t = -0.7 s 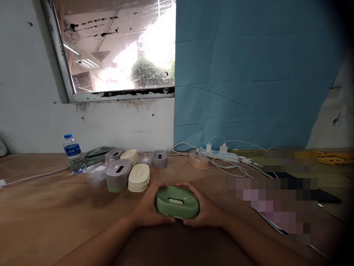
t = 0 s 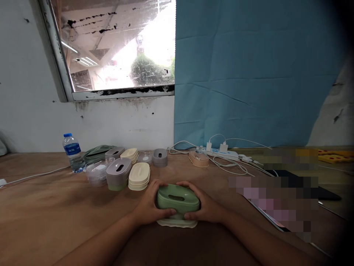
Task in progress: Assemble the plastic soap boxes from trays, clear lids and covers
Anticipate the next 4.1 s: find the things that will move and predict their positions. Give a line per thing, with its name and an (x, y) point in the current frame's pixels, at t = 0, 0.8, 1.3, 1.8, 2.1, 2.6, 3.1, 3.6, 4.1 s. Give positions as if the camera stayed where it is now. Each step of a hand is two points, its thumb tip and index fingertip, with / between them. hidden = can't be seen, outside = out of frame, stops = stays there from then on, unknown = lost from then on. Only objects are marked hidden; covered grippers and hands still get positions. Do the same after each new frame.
green slotted soap box cover: (178, 199) (199, 170) (198, 172) (197, 168) (195, 168) (169, 150) (159, 147) (156, 149) hidden
cream soap box tray: (177, 221) (178, 205) (150, 167) (140, 170) (140, 169) (140, 168) stops
left hand: (174, 214)/(169, 188) (170, 226)/(168, 223) (155, 183)/(154, 183) (146, 177)/(145, 177) (146, 176)/(145, 175) (147, 180)/(147, 171) stops
right hand: (187, 220)/(178, 185) (209, 167)/(200, 175) (204, 171)/(198, 177) (193, 183)/(192, 176) (191, 182)/(190, 175) (166, 163)/(168, 154) (161, 152)/(162, 149) (161, 154)/(161, 151) unknown

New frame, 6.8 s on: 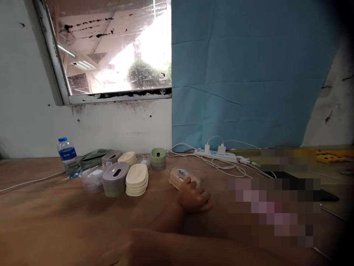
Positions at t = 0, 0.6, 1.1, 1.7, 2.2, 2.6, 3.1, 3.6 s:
peach slotted soap box cover: (183, 180) (184, 182) (178, 193) (179, 199) (183, 199) stops
clear plastic lid with sticker: (183, 174) (183, 175) (176, 185) (185, 175) (184, 177) (179, 171) (145, 159) (148, 159)
left hand: (208, 200)/(202, 197) (165, 196)/(163, 201) (168, 197)/(166, 181) (165, 193)/(165, 179) (170, 195)/(180, 189) (169, 193)/(176, 191) (149, 154)/(147, 153) (153, 159)/(150, 154)

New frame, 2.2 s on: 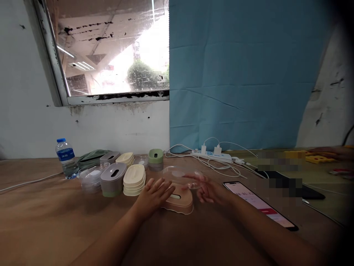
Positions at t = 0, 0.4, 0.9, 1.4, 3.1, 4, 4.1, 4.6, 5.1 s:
peach slotted soap box cover: (178, 199) (178, 199) (178, 199) (178, 199) (187, 171) (177, 163) (168, 154) (154, 152) (153, 151)
cream soap box tray: (176, 198) (176, 198) (176, 198) (176, 198) (179, 194) (136, 170) stops
clear plastic lid with sticker: (180, 177) (175, 171) (143, 160) (146, 160) (140, 159) stops
left hand: (166, 194)/(175, 188) (165, 192)/(172, 190) (146, 155)/(145, 153) (150, 159)/(148, 155) (165, 199)/(170, 193) (144, 183)/(144, 174) (142, 182)/(143, 174) (139, 179)/(139, 176) (141, 180)/(138, 176)
right hand: (196, 176)/(182, 176) (196, 171)/(185, 178) (188, 183)/(188, 187) (188, 187)/(188, 185) (191, 179)/(189, 176) (176, 175)/(176, 166) (167, 166)/(168, 158) (153, 156)/(154, 151) (154, 155)/(155, 152)

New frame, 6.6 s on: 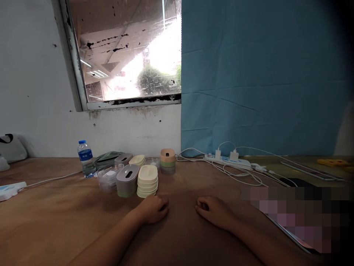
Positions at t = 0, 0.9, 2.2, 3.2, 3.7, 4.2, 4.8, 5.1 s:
peach slotted soap box cover: (168, 155) (168, 155) (168, 155) (183, 186) (192, 206) (193, 206) (211, 182) (204, 190)
cream soap box tray: (148, 173) (148, 173) (148, 173) (148, 173) (148, 173) (147, 174) (185, 192) (193, 215)
left hand: (167, 208)/(165, 211) (167, 208)/(164, 211) (167, 208)/(165, 210) (171, 220)/(169, 219) (160, 159)/(159, 160) (161, 179)/(156, 174) (180, 207)/(177, 207) (185, 232)/(182, 223)
right hand: (198, 206)/(203, 213) (198, 207)/(204, 213) (171, 174)/(171, 169) (191, 201)/(188, 192) (206, 226)/(204, 214) (210, 228)/(203, 213) (220, 202)/(220, 183) (217, 207)/(213, 187)

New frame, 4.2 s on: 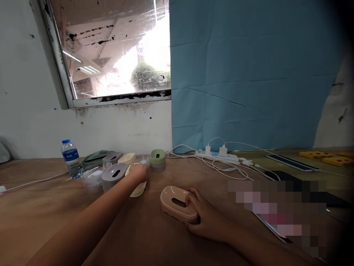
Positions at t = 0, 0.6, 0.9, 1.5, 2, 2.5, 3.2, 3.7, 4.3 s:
peach slotted soap box cover: (179, 204) (195, 179) (188, 187) (176, 209) (175, 211) stops
cream soap box tray: (134, 173) (169, 190) (177, 213) (175, 226) (174, 226) (174, 211) stops
clear plastic lid with sticker: (143, 160) (143, 160) (143, 160) (143, 160) (143, 160) (143, 160) (144, 160) (161, 173) (168, 185)
left hand: (149, 177)/(145, 173) (164, 206)/(162, 206) (168, 231)/(166, 222) (163, 234)/(158, 192) (163, 239)/(164, 197) (157, 187)/(157, 184) (145, 151)/(145, 151) (143, 176)/(143, 172) (149, 185)/(151, 180)
right hand: (194, 225)/(188, 210) (202, 199)/(204, 180) (199, 204)/(198, 183) (195, 227)/(181, 199) (194, 232)/(178, 211) (193, 232)/(179, 202) (193, 231)/(183, 204) (189, 201)/(184, 194) (184, 203)/(192, 187)

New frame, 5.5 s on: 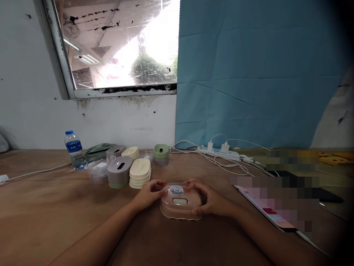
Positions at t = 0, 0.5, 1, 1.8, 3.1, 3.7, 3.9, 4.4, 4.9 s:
peach slotted soap box cover: (180, 203) (180, 203) (180, 204) (179, 208) (179, 208) (188, 174) (191, 163) (194, 157) (197, 158)
clear plastic lid with sticker: (179, 194) (180, 195) (179, 196) (177, 197) (178, 200) (190, 168) (193, 157) (197, 151) (198, 153)
left hand: (167, 191)/(168, 184) (170, 198)/(171, 184) (173, 217)/(172, 184) (165, 215)/(169, 185) (167, 222)/(173, 187) (160, 192)/(166, 184) (158, 189)/(164, 185) (148, 178)/(151, 174) (146, 177)/(146, 173)
right hand: (194, 215)/(187, 192) (195, 216)/(190, 194) (196, 220)/(192, 196) (186, 217)/(183, 193) (198, 233)/(184, 195) (193, 183)/(191, 169) (194, 168)/(194, 162) (195, 162)/(195, 154) (158, 158)/(160, 152)

